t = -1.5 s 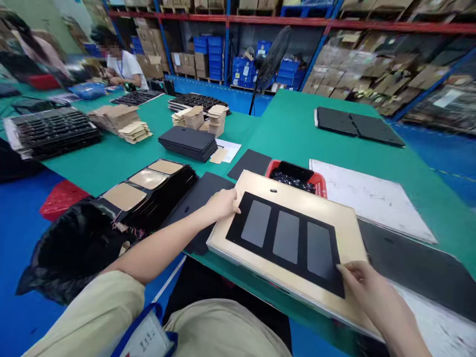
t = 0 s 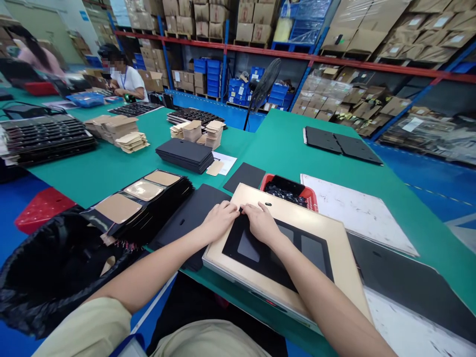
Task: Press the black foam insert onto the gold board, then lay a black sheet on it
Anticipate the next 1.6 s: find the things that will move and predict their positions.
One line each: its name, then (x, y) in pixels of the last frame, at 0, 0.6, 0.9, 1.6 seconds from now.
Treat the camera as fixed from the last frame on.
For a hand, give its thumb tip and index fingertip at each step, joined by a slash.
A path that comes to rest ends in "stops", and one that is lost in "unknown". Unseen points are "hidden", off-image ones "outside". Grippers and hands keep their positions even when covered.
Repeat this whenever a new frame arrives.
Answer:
left hand: (236, 220)/(241, 217) (234, 219)/(243, 214) (236, 222)/(244, 215) (240, 230)/(241, 213)
right hand: (253, 216)/(241, 209) (216, 283)/(223, 249) (220, 284)/(221, 251) (310, 253)/(319, 238)

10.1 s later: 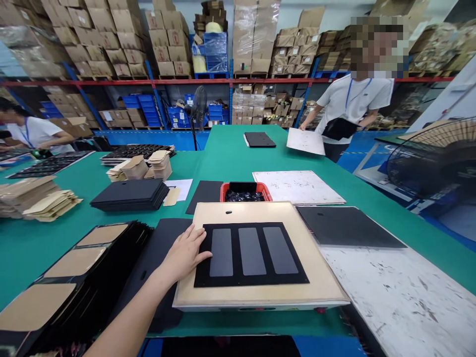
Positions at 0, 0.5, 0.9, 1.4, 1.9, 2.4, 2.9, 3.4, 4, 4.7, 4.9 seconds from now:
black sheet with three grey windows on one side: (251, 252) (251, 252) (251, 252) (251, 252) (251, 252) (252, 252) (252, 264) (251, 264) (253, 257) (257, 258) (253, 262)
left hand: (210, 252)/(207, 235) (210, 252)/(207, 235) (209, 252)/(206, 234) (208, 254)/(205, 234) (195, 238)/(198, 237) (199, 234)/(199, 238) (191, 253)/(192, 260) (207, 315)/(233, 279) (204, 234)/(197, 210) (237, 264)/(219, 235) (236, 271)/(221, 239)

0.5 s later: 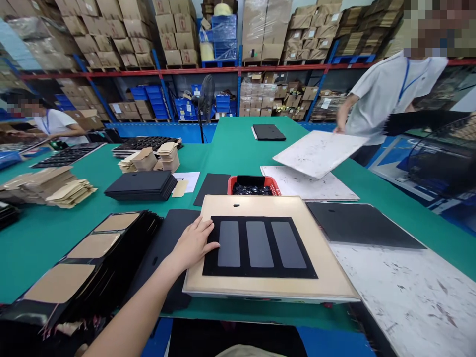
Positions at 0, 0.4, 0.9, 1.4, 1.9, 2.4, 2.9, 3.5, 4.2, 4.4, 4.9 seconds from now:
black sheet with three grey windows on one side: (259, 245) (259, 245) (259, 245) (259, 245) (260, 245) (260, 256) (259, 256) (263, 249) (265, 251) (261, 254) (261, 254)
left hand: (218, 242)/(215, 226) (217, 243)/(214, 225) (216, 244)/(213, 225) (203, 229)/(206, 227) (208, 224)/(208, 229) (200, 242)/(201, 249) (215, 301)/(241, 269) (213, 225)/(207, 201) (244, 255)/(227, 227) (243, 262)/(228, 231) (239, 262)/(229, 233)

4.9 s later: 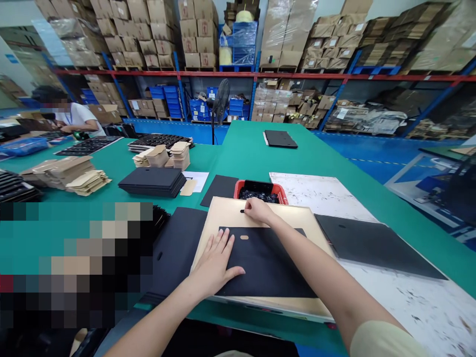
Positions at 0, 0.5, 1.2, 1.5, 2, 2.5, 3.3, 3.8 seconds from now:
small black oval plastic piece: (242, 211) (242, 238) (251, 235) (244, 238) stops
left hand: (243, 268)/(235, 236) (237, 239)/(239, 245) (227, 247)/(239, 241) stops
right hand: (248, 211)/(247, 212) (247, 240)/(246, 238) (253, 233)/(256, 239) (247, 237)/(249, 243) (246, 237)/(248, 243) (245, 238)/(250, 245) (245, 239)/(249, 245) (263, 229)/(261, 236)

